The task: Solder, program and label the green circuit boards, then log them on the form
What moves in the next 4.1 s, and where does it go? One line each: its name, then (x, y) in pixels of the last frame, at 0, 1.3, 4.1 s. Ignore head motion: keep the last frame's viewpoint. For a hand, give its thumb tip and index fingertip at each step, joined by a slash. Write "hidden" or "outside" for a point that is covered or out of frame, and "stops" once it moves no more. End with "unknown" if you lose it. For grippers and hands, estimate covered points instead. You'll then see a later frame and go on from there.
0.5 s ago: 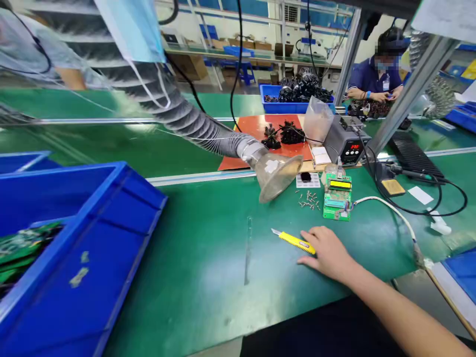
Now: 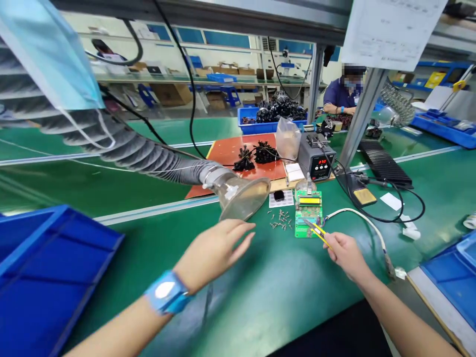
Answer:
left hand: (251, 239)/(253, 229) (264, 225)/(265, 217) (315, 276)/(315, 219)
right hand: (325, 234)/(325, 250) (277, 144)/(279, 143) (448, 323)/(423, 279)

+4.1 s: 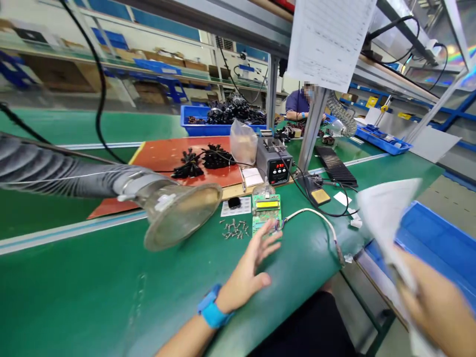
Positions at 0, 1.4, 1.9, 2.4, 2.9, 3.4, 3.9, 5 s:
stack of printed paper forms: (390, 238) (278, 283) (274, 261) stops
small white paper slip: hidden hidden hidden (238, 205) (257, 271) (261, 283) (280, 273) (269, 281)
clear pen with black grip: hidden hidden hidden hidden hidden (274, 189) (313, 270) (291, 264)
left hand: (265, 281)/(270, 223) (238, 264)/(239, 246) (259, 189)/(258, 185) (254, 186)/(255, 184) (254, 277)/(258, 279) (256, 291)/(265, 290) (275, 283)/(271, 264) (311, 335)/(296, 303)

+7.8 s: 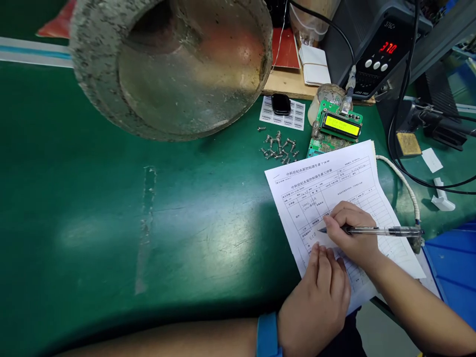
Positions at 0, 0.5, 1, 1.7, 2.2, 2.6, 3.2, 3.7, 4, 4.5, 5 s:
clear pen with black grip: (370, 230) (374, 229) (372, 229) (376, 228) (375, 227) (375, 228) (378, 226) (383, 223) (380, 223) (382, 224) (386, 225)
right hand: (326, 219)/(338, 239) (331, 215)/(339, 235) (329, 215)/(340, 235) (332, 214)/(344, 235) (333, 213)/(342, 235) (332, 214)/(344, 235) (333, 212)/(346, 233) (342, 208)/(351, 230) (339, 207)/(350, 229) (343, 206)/(353, 228) (346, 203)/(356, 227)

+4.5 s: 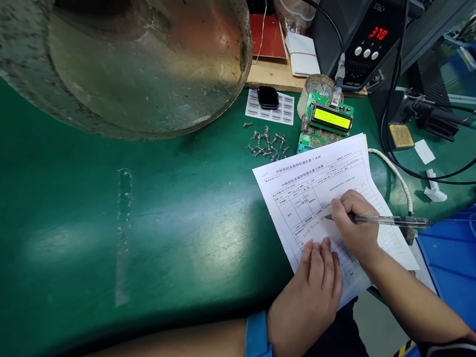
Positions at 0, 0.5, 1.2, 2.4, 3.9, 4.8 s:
clear pen with black grip: (376, 219) (379, 221) (383, 217) (386, 223) (388, 221) (373, 235)
left hand: (338, 286)/(338, 256) (337, 282)/(338, 254) (345, 267)/(346, 242) (352, 270)/(349, 245) (348, 270)/(347, 244) (353, 283)/(348, 258)
right hand: (336, 202)/(346, 225) (339, 200)/(350, 223) (344, 202)/(351, 223) (346, 211)/(356, 229) (350, 205)/(361, 228) (334, 225)/(349, 244)

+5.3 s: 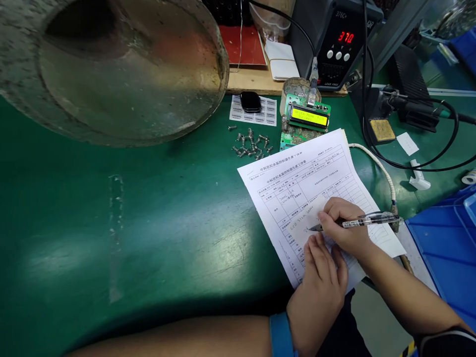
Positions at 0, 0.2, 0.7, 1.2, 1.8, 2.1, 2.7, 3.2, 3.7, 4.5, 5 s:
small white paper slip: (309, 223) (309, 223) (309, 223) (309, 223) (309, 223) (309, 223) (309, 223) (309, 223) (309, 222) (318, 235) hidden
clear pen with black grip: (353, 223) (354, 223) (355, 220) (365, 213) (370, 217) (371, 216) (370, 217) (375, 217) (385, 216) (382, 242) (390, 245)
left hand: (342, 272)/(335, 247) (342, 273)/(335, 246) (341, 272)/(335, 246) (340, 271)/(334, 247) (339, 267)/(334, 244) (338, 268)/(334, 244) (336, 266)/(334, 244) (336, 266)/(334, 244) (333, 265)/(334, 245) (290, 259)/(261, 228) unknown
right hand: (320, 216)/(335, 232) (320, 214)/(334, 232) (321, 212)/(336, 229) (335, 201)/(347, 223) (332, 211)/(344, 227) (334, 210)/(347, 227) (334, 210)/(348, 227) (339, 205)/(351, 225) (381, 206)/(361, 193) (353, 232)/(368, 224) unknown

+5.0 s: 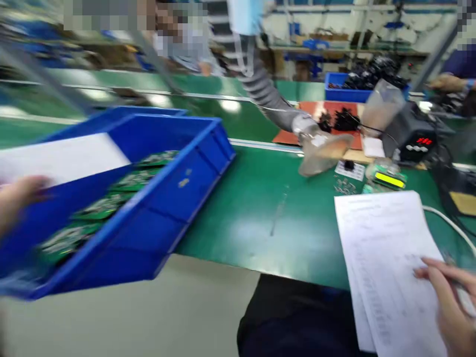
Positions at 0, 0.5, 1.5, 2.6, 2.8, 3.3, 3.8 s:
stack of printed paper forms: (394, 273) (383, 267) (387, 264) (376, 259) (375, 256) (375, 256) (370, 262)
clear pen with black grip: (463, 302) outside (443, 333) (441, 331) (440, 327) (439, 332) (440, 290)

